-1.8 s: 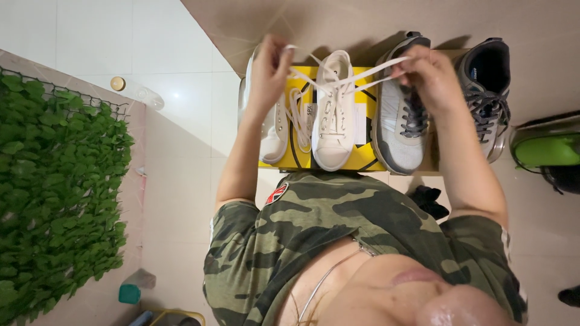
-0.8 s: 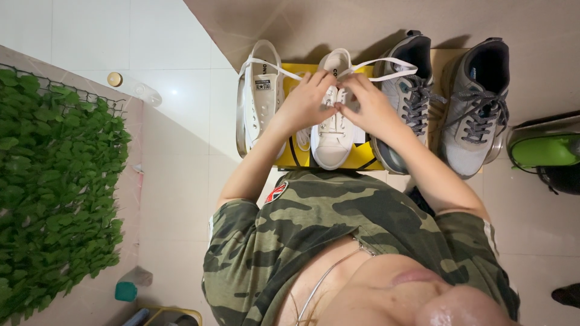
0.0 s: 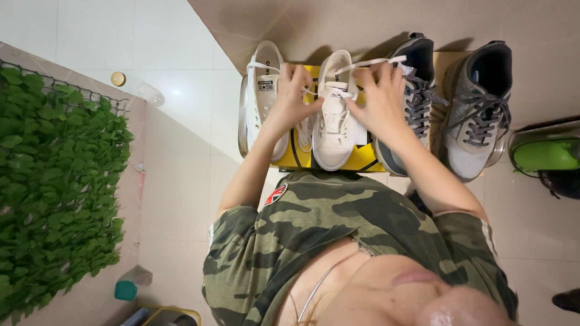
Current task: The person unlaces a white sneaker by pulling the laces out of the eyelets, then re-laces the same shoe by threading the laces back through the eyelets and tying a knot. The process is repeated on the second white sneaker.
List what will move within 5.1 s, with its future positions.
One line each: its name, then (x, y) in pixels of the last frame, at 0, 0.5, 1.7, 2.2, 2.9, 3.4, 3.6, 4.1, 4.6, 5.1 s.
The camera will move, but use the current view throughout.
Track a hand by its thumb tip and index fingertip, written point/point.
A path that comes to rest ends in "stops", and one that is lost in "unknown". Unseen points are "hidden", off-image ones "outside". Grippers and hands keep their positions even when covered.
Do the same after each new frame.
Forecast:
white shoelace: (335, 98) (335, 96) (353, 97) (336, 96) (346, 97) (342, 102) (344, 103) (341, 97) (333, 90) (322, 89)
left hand: (319, 101)/(307, 85) (321, 101)/(319, 100) (319, 101)/(318, 106) (322, 99)/(321, 103) (323, 99)/(320, 85) (321, 104)/(330, 100) (332, 107)/(334, 103) (334, 98)/(328, 96) (308, 81)/(309, 84) (283, 69)/(283, 72)
right hand: (349, 102)/(358, 77) (330, 98)/(335, 91) (387, 99)/(391, 98) (339, 98)/(344, 93) (349, 108)/(364, 112) (356, 110)/(357, 113) (355, 112)/(358, 117) stops

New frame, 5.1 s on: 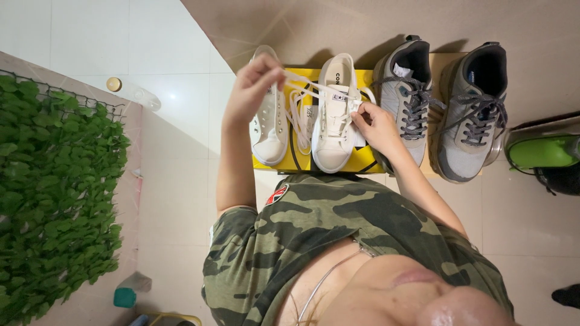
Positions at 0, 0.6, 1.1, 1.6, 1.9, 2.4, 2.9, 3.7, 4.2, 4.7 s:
white shoelace: (319, 91) (340, 109) (334, 114) (342, 109) (344, 97) (339, 106) (340, 104) (343, 104) (355, 108) (345, 103)
left hand: (280, 72)/(280, 75) (337, 105)/(340, 89) (322, 97)/(321, 78) (344, 107)/(332, 105) (346, 116)/(335, 112) (337, 108)/(332, 107) (338, 109)/(335, 106) (334, 107)/(331, 106) stops
right hand: (352, 115)/(357, 119) (351, 116)/(357, 119) (352, 112)/(355, 117) (356, 106)/(352, 90) (359, 95)/(357, 70) (346, 108)/(348, 104) (345, 106)/(348, 106) (353, 109)/(352, 106) (379, 104)/(379, 105) (358, 102)/(358, 99)

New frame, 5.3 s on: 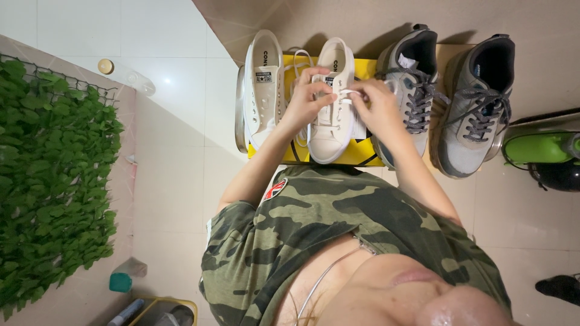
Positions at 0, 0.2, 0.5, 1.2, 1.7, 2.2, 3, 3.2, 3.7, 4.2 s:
white shoelace: (345, 96) (360, 105) (357, 105) (343, 112) (344, 113) (345, 113) (343, 108) (339, 100) (346, 106) (333, 92)
left hand: (334, 100)/(331, 99) (335, 100)/(330, 100) (340, 105)/(337, 104) (333, 102)/(344, 101) (348, 110)/(345, 104) (345, 117)/(341, 110) (350, 97)/(347, 98) (334, 77)/(330, 87) (349, 105)/(345, 94) (312, 52)/(305, 45)
right hand: (353, 96)/(354, 87) (382, 79)/(380, 78) (379, 85)/(383, 89) (362, 101)/(358, 104) (362, 99)/(361, 105) stops

